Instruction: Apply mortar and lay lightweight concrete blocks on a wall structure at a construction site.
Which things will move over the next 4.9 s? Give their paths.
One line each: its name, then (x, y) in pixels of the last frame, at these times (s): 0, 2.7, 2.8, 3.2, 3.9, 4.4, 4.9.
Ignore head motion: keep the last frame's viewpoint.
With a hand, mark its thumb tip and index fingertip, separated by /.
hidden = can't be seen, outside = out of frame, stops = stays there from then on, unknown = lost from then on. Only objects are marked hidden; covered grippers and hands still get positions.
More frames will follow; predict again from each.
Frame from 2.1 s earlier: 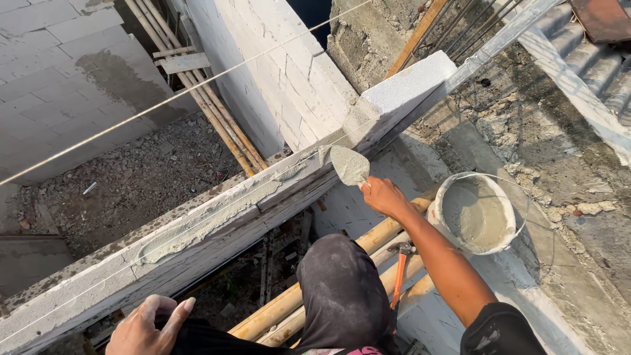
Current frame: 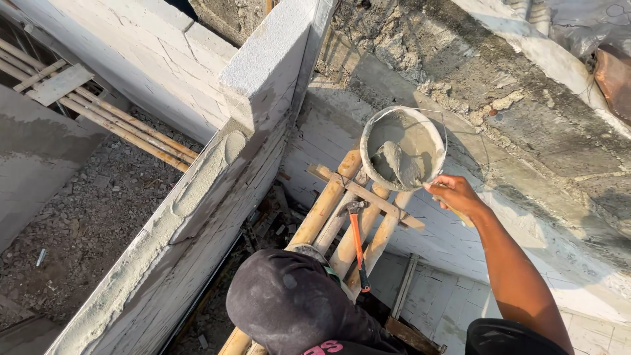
trowel with wooden handle: (416, 178) (263, 145) (273, 147) (421, 169) (376, 195) (83, 348) outside
right hand: (423, 188)/(426, 192) (273, 174)/(280, 162) (285, 178)/(293, 166) (421, 184)/(429, 176) (385, 201)/(383, 204) (128, 351)/(116, 340) outside

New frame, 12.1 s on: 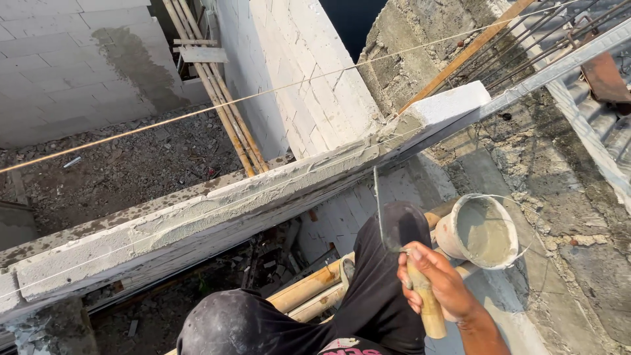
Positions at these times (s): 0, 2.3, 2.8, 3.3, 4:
trowel with wooden handle: (396, 248) (482, 235) hidden hidden hidden
right hand: (408, 251)/(398, 264) (481, 229)/(478, 232) unknown

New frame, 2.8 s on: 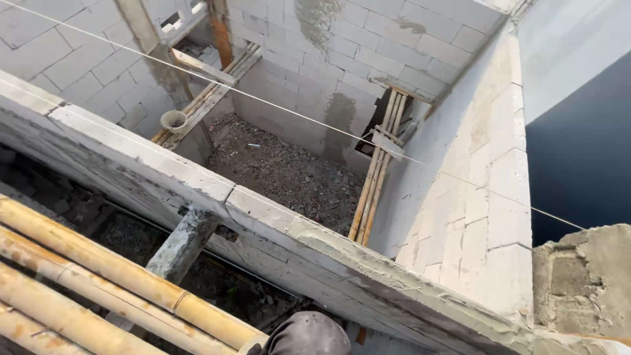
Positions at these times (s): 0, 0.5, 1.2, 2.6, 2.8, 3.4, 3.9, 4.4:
white lightweight concrete block: hidden outside outside outside outside (142, 319) (246, 230) (426, 211)

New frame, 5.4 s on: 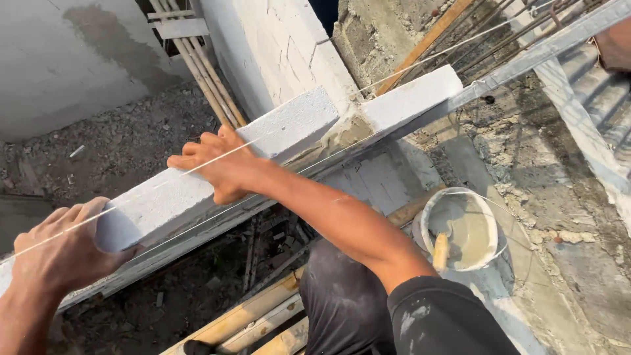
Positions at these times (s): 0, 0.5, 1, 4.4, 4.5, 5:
white lightweight concrete block: (182, 187) (228, 176) (237, 180) (189, 172) (193, 174) (197, 176)
claw hammer with orange handle: hidden hidden hidden hidden outside (291, 58)
left hand: (140, 251)/(108, 209) (187, 229)/(155, 181) (195, 232)/(164, 184) (181, 165)/(202, 213) (185, 156)/(205, 206) (202, 154)/(213, 200)
right hand: (228, 190)/(176, 162) (269, 176)/(228, 154) (276, 177)/(235, 157) unknown

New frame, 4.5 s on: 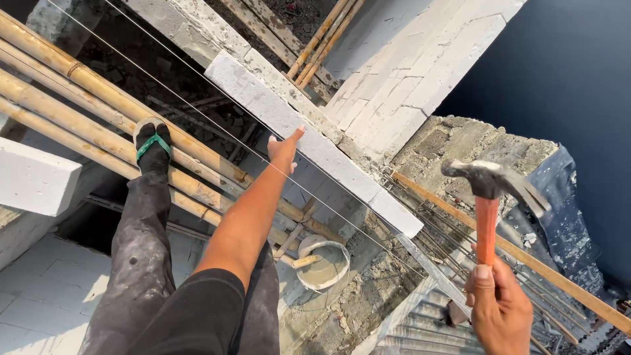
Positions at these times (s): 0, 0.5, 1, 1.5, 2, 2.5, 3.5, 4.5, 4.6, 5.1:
white lightweight concrete block: (292, 128) (290, 122) (288, 129) (288, 129) (287, 129) (285, 126) (279, 128) (267, 117) (266, 117) (278, 121)
claw hammer with orange handle: (486, 225) (385, 152) (371, 146) (352, 137) (355, 136) (299, 126) (376, 181) (149, 11) (164, 26) (336, 11)
left hand: (303, 128)/(273, 136) (306, 127)/(277, 133) (295, 127)/(271, 133) (293, 128)/(276, 124) (296, 131)/(270, 128) (296, 129)/(272, 124) (299, 134)/(272, 129) (270, 118)/(244, 121) (269, 116)/(243, 119) (239, 123)/(220, 109)
right hand: (469, 260)/(469, 245) (396, 166)/(397, 161) (379, 160)/(381, 156) (358, 151)/(360, 150) (368, 159)/(369, 153) (323, 146)/(322, 133) (391, 197)/(396, 191) (174, 19)/(178, 15) (179, 19)/(185, 14) (344, 136)/(345, 115)

